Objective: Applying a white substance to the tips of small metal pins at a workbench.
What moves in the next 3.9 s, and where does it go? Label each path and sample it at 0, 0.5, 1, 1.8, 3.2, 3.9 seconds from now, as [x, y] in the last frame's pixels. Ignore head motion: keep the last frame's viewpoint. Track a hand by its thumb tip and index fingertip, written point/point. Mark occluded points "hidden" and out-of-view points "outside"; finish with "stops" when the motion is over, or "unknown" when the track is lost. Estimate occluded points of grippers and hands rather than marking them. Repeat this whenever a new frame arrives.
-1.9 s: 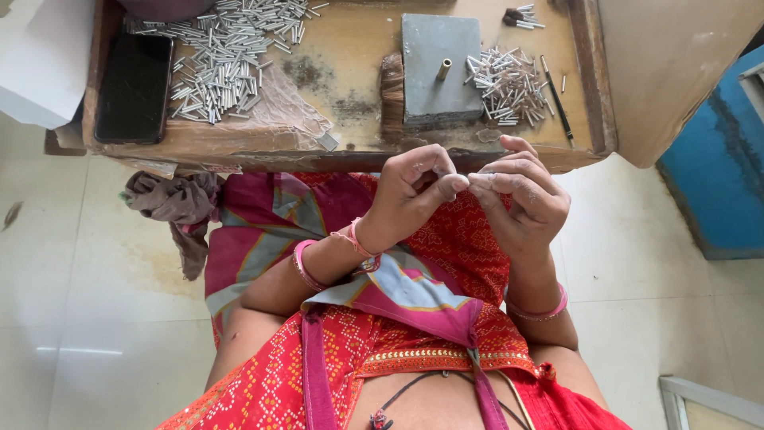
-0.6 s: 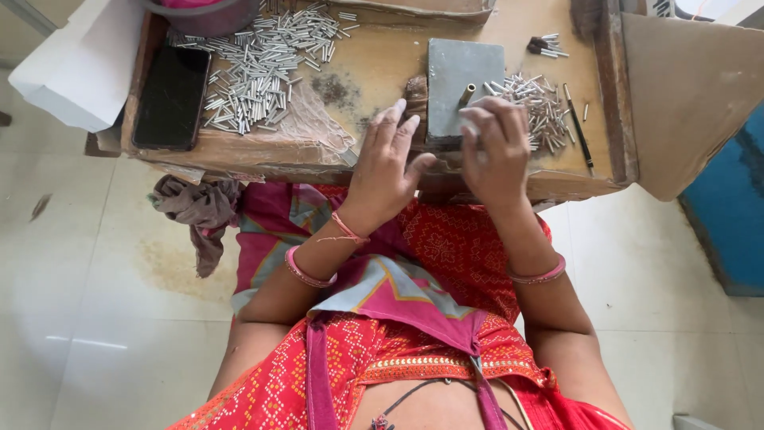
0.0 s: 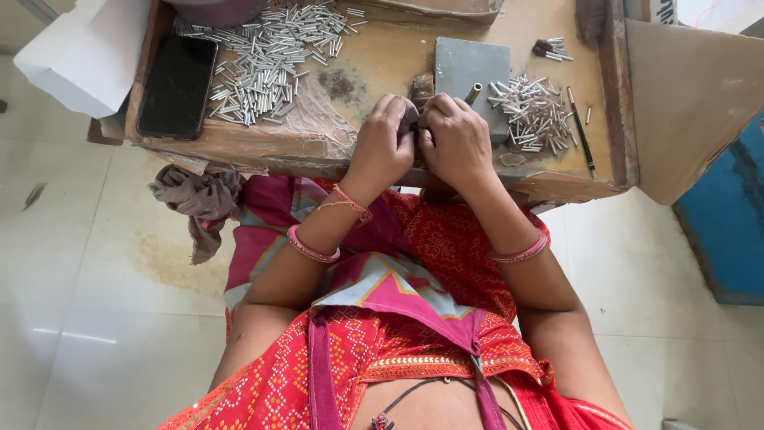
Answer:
left hand: [407, 127]/[410, 112] [414, 135]/[414, 118] [441, 168]/[436, 166] [300, 77]/[297, 61] [446, 202]/[452, 189] [451, 201]/[438, 197]
right hand: [424, 133]/[426, 126] [446, 130]/[447, 123] [448, 188]/[448, 176] [451, 167]/[452, 163] [467, 198]/[464, 186] [465, 198]/[465, 195]

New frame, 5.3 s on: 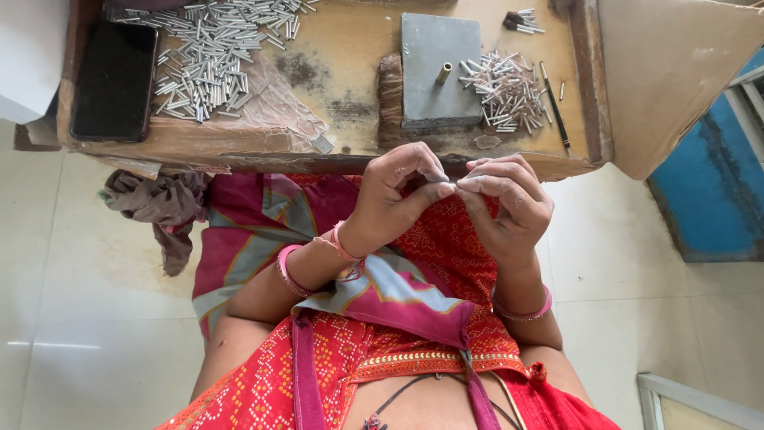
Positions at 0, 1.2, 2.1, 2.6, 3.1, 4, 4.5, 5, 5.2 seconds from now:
small silver metal pin: [452, 183] [434, 162] hidden hidden hidden hidden hidden hidden hidden
left hand: [448, 188]/[437, 186] [431, 159]/[422, 165] [375, 130]/[374, 80] [386, 117]/[383, 104] [418, 146]/[421, 122] [285, 96]/[290, 73] [338, 88]/[342, 84] [440, 160]/[446, 147] [437, 168]/[446, 153]
right hand: [454, 185]/[467, 180] [438, 171]/[442, 160] [396, 118]/[394, 105] [397, 114]/[399, 107] [430, 137]/[425, 137] [434, 139]/[436, 136] [436, 135]/[438, 131] [461, 154]/[453, 151] [457, 158]/[452, 157]

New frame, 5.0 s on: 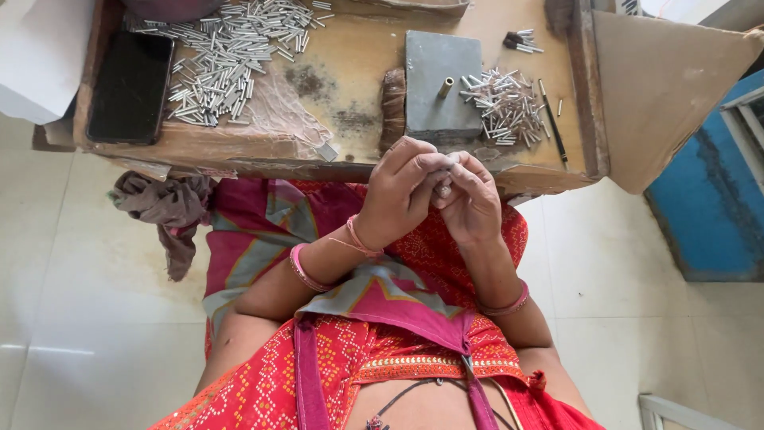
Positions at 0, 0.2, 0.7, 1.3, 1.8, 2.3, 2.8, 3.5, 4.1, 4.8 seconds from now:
small silver metal pin: hidden hidden [448, 175] [450, 182] [446, 182] [455, 186] [456, 190] [463, 196] [462, 203] [465, 210]
left hand: [439, 171]/[445, 158] [436, 179]/[445, 164] [439, 178]/[438, 171] [444, 186]/[434, 182] [442, 188]/[433, 184] [446, 187]/[441, 187] [453, 195]/[444, 189] [456, 199]/[446, 198] [460, 202]/[447, 208] [462, 212]/[446, 215]
right hand: [460, 166]/[452, 163] [456, 170]/[451, 169] [468, 184]/[466, 178] [465, 183]/[463, 180] [454, 184]/[456, 173] [454, 192]/[464, 169] [460, 193]/[468, 180] [465, 197]/[473, 190] [461, 208]/[469, 203] [465, 217]/[475, 207]

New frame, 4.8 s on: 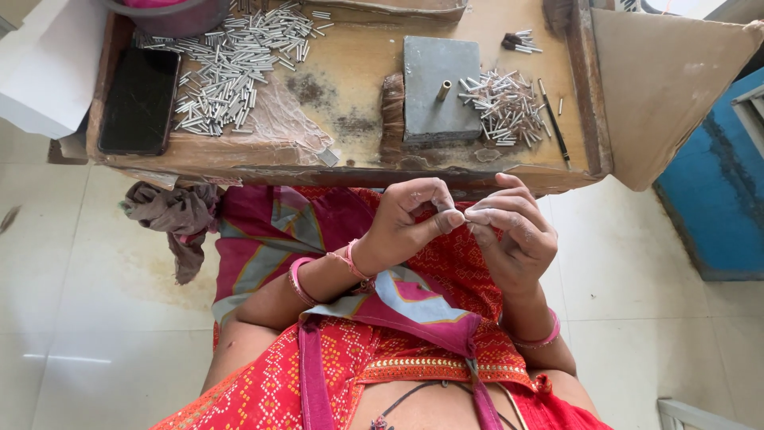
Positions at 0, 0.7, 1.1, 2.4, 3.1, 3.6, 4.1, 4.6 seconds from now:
small silver metal pin: [464, 217] [462, 219] [445, 184] [482, 142] hidden hidden hidden hidden
left hand: [461, 219]/[446, 222] [459, 223]/[446, 219] [443, 186]/[431, 190] [399, 161]/[398, 140] [377, 155]/[381, 110] [389, 145]/[387, 135] [393, 150]/[390, 127] [381, 152]/[384, 104]
right hand: [464, 224]/[474, 214] [463, 223]/[472, 217] [446, 202]/[452, 184] [495, 141]/[498, 139] [401, 150]/[399, 133] [401, 145]/[401, 138] [420, 162]/[419, 156] [412, 185]/[409, 177]

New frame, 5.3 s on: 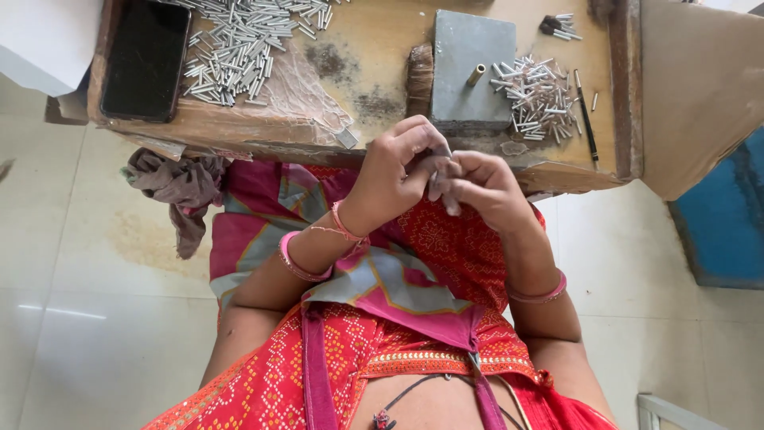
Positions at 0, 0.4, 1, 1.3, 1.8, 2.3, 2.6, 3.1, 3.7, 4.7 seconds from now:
small brass tube: [475, 75] [475, 75] [492, 91] [491, 94] [489, 98] [479, 99] [477, 102] [472, 99] hidden [467, 99]
left hand: [435, 158]/[438, 155] [461, 163]/[463, 167] [477, 80]/[484, 67] [479, 127]/[493, 111] [478, 108]/[490, 87] [475, 112]/[471, 97] [476, 112]/[473, 95] [473, 108]/[469, 91] [474, 114]/[468, 97] [481, 141]/[478, 139]
right hand: [448, 180]/[441, 175] [465, 172]/[472, 161] [504, 128]/[500, 126] [498, 131]/[497, 128] [498, 133]/[495, 131] [505, 83]/[500, 84] [489, 93]/[483, 90] [483, 110]/[483, 81] [484, 110]/[483, 82] [506, 136]/[505, 133]

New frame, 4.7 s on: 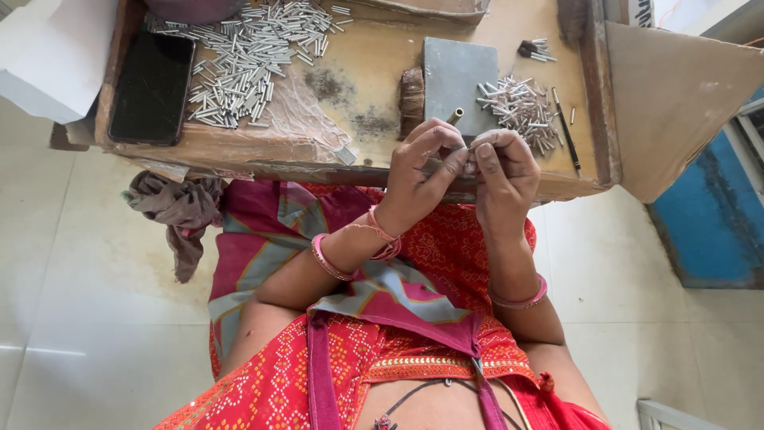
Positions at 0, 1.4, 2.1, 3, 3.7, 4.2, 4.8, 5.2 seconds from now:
small silver metal pin: hidden hidden hidden hidden [452, 181] [448, 185] [456, 189] [462, 194]
left hand: [463, 151]/[459, 149] [308, 102]/[305, 97] [284, 70]/[282, 61] [437, 179]/[443, 163] [448, 184]/[439, 178] [444, 189]/[434, 184] [449, 192]/[443, 187] [457, 196]/[449, 195]
right hand: [486, 147]/[485, 144] [465, 191]/[469, 184] [471, 191]/[475, 186] [458, 169]/[454, 169] [471, 183]/[470, 178] [463, 187]/[464, 183] [466, 191]/[469, 181] [466, 195]/[473, 186]

